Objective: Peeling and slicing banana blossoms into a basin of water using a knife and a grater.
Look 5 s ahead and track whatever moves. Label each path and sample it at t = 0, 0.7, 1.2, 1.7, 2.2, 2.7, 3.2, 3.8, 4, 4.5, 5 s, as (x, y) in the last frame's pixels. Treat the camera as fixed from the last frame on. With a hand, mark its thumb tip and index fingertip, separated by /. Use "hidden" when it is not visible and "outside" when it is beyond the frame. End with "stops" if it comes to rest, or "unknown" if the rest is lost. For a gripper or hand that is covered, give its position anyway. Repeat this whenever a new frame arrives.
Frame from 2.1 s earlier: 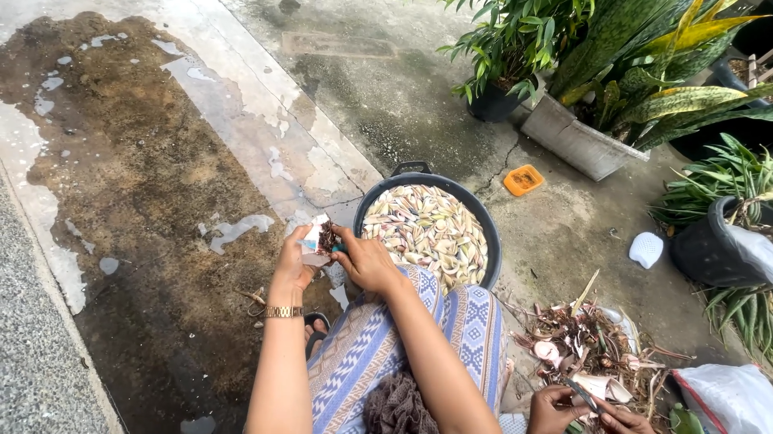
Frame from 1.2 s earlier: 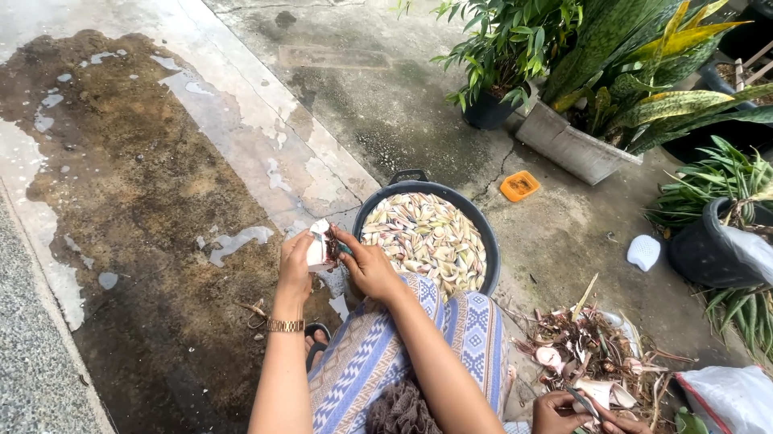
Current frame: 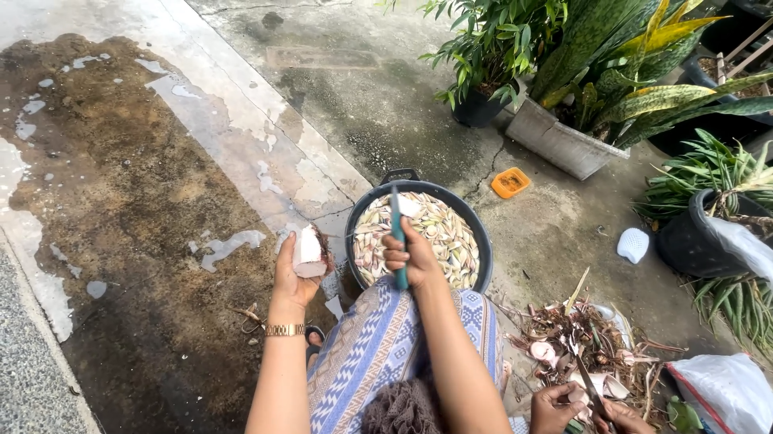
teal-handled knife: (397, 235) (417, 266) (323, 255) (323, 251) (325, 251) (331, 242) (328, 237) (335, 234) (342, 237) (342, 240) (349, 244)
white banana blossom chunk: (310, 252) (321, 248) (308, 241) (311, 238) (316, 246) (320, 252) (319, 251) (324, 251) stops
left hand: (291, 232)/(314, 231) (305, 234)/(314, 235) (294, 234)/(308, 234) (298, 231)/(310, 227) (305, 233)/(316, 225) (311, 239)/(325, 236) (308, 238)/(314, 229) (320, 242)/(317, 226) (323, 244)/(322, 228) (320, 248)/(322, 231) (327, 250)/(325, 230)
right hand: (597, 400)/(585, 403) (598, 395)/(586, 377) (594, 396)/(580, 377) (599, 402)/(583, 384) (597, 396)/(582, 388) (594, 400)/(586, 393) (587, 398)/(579, 393) (593, 397)/(585, 394) (593, 397)/(583, 394) (586, 404)/(581, 397) (600, 397)/(584, 383)

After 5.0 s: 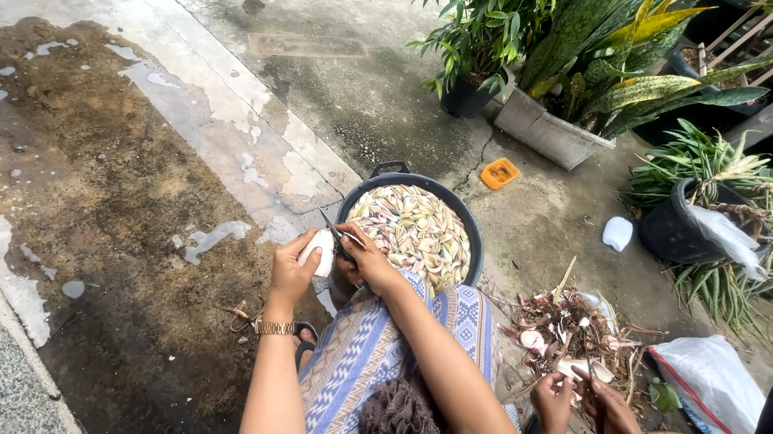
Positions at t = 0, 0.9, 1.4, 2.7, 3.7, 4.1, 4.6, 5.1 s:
teal-handled knife: (341, 242) (552, 264) (321, 257) (315, 253) (313, 246) (319, 245) (321, 240) (341, 241)
white banana blossom chunk: (319, 253) (304, 241) (309, 244) (305, 246) (304, 247) (310, 253) (309, 251) (302, 247)
left hand: (319, 250)/(316, 230) (283, 229)/(307, 226) (292, 230)/(304, 231) (293, 235)/(306, 240) (298, 240)/(310, 231) (300, 242)/(313, 244) (296, 239)/(309, 243) (286, 237)/(317, 230)
right hand: (590, 382)/(575, 369) (575, 249)/(553, 253) (327, 264)/(330, 225) (322, 262)/(318, 228) (322, 257)/(317, 229) (323, 256)/(316, 226) (323, 249)/(312, 225) (341, 229)/(339, 238)

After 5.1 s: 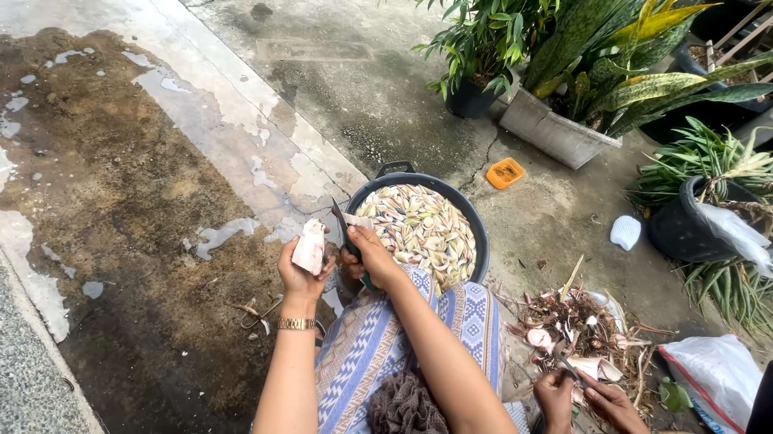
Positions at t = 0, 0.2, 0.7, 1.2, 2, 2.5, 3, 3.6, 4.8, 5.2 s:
teal-handled knife: (349, 241) (351, 246) (355, 223) (583, 243) (400, 252) (401, 237) (608, 220) (541, 303) hidden (541, 308)
white banana blossom chunk: (310, 247) (306, 249) (331, 233) (500, 194) (381, 165) (384, 166) (381, 154) (386, 153) (379, 160) (363, 150)
white perforated plastic grater: hidden hidden hidden (515, 421) (515, 421) (515, 421) (515, 421) (515, 421) (526, 400) (522, 277)
left hand: (295, 237)/(326, 230) (290, 237)/(323, 229) (314, 223)/(344, 214) (502, 171)/(519, 185) (371, 148)/(400, 152) (375, 149)/(407, 155) (371, 143)/(396, 142) (374, 142)/(399, 140) (364, 147)/(383, 140) (343, 134)/(368, 128)
right hand: (349, 229)/(347, 238) (351, 234)/(349, 242) (360, 234)/(348, 227) (598, 223)/(587, 230) (387, 258)/(385, 252) (387, 228)/(388, 230) (575, 223)/(603, 212) (524, 309)/(554, 305) (521, 404)/(530, 401) (521, 306)/(523, 289)

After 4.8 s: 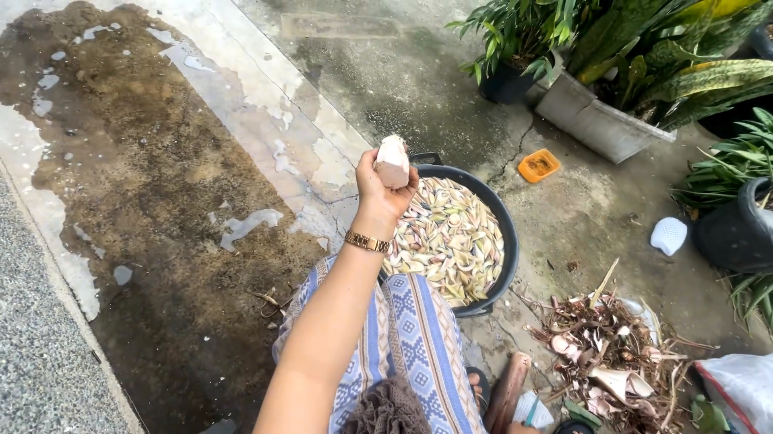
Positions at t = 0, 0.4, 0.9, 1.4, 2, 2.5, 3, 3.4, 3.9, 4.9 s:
teal-handled knife: hidden (558, 326) (375, 214) (330, 251) (412, 234) (503, 266) (511, 291) (518, 294) (527, 286) (528, 236)
white banana blossom chunk: (391, 162) (373, 155) (275, 241) (284, 250) (296, 214) (336, 252) (362, 242) (362, 236) (378, 227) (386, 255)
black basin of slices in water: (441, 240) (441, 240) (441, 240) (441, 240) (441, 240) (421, 239) (432, 244) (432, 241) (436, 244) (435, 226)
white perforated plastic grater: (533, 411) (540, 294) (328, 213) (319, 258) (385, 235) (517, 290) (512, 280) (515, 275) (521, 264) (517, 222)
left hand: (376, 147)/(396, 140) (352, 139)/(379, 131) (256, 233)/(269, 230) (280, 245)/(281, 247) (286, 211)/(299, 203) (330, 243)/(337, 244) (368, 242)/(360, 237) (372, 236)/(360, 229) (392, 222)/(374, 220) (387, 242)/(383, 242)
right hand: (527, 413)/(537, 411) (536, 321)/(540, 304) (352, 209)/(345, 208) (327, 264)/(326, 259) (396, 245)/(394, 234) (501, 271)/(518, 277) (492, 283)/(495, 288) (498, 282)/(500, 288) (507, 274)/(511, 278) (513, 233)/(514, 238)

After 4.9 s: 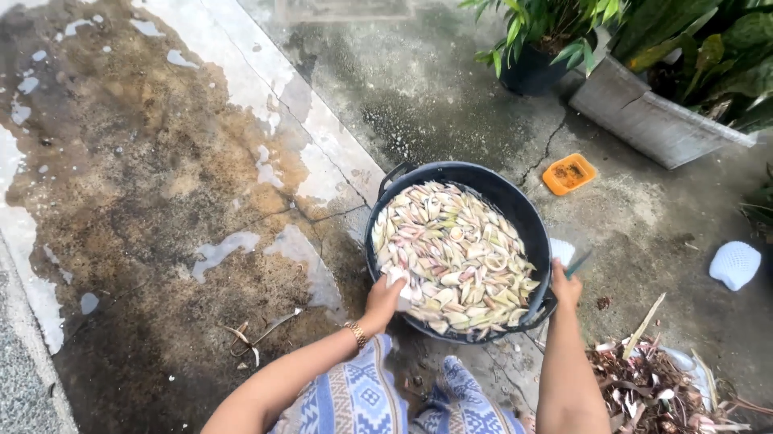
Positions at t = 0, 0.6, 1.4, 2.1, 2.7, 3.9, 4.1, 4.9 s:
teal-handled knife: (574, 266) (530, 371) (502, 383) (482, 358) (479, 354) (475, 353) (487, 352) (550, 401)
white banana blossom chunk: (399, 287) (420, 200) (475, 340) (475, 335) (476, 336) (470, 334) (476, 334) hidden
black basin of slices in water: (459, 253) (489, 237) stops
white perforated plastic grater: (560, 252) (519, 362) (498, 345) stops
left hand: (399, 274)/(397, 270) (428, 195)/(427, 202) (479, 351)/(473, 331) (472, 344)/(475, 327) (470, 345)/(473, 328) (468, 345)/(470, 327) (471, 346)/(475, 324) (475, 328)/(482, 329)
right hand: (554, 262)/(555, 266) (518, 358)/(518, 351) (489, 391)/(506, 387) (485, 376)/(487, 376) (479, 364)/(478, 371) (473, 365)/(474, 368) (482, 369)/(490, 369) (536, 411)/(562, 403)

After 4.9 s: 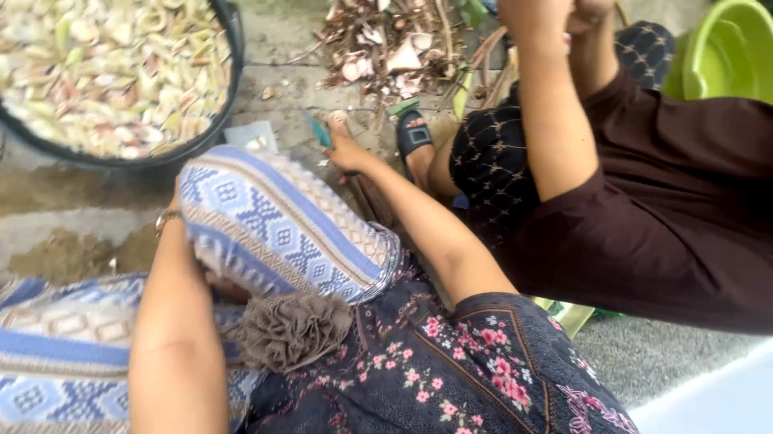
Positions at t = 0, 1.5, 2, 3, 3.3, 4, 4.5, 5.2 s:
teal-handled knife: (321, 133) (281, 167) (272, 179) (266, 183) stops
left hand: (222, 145)/(233, 139) (253, 189)/(241, 167) (254, 186)/(247, 176) (247, 190)/(236, 180) stops
right hand: (319, 151)/(329, 125) (290, 179)/(296, 169) (281, 192)/(287, 185) (265, 181)/(278, 196) (274, 193)/(281, 186) (278, 202)/(285, 195) stops

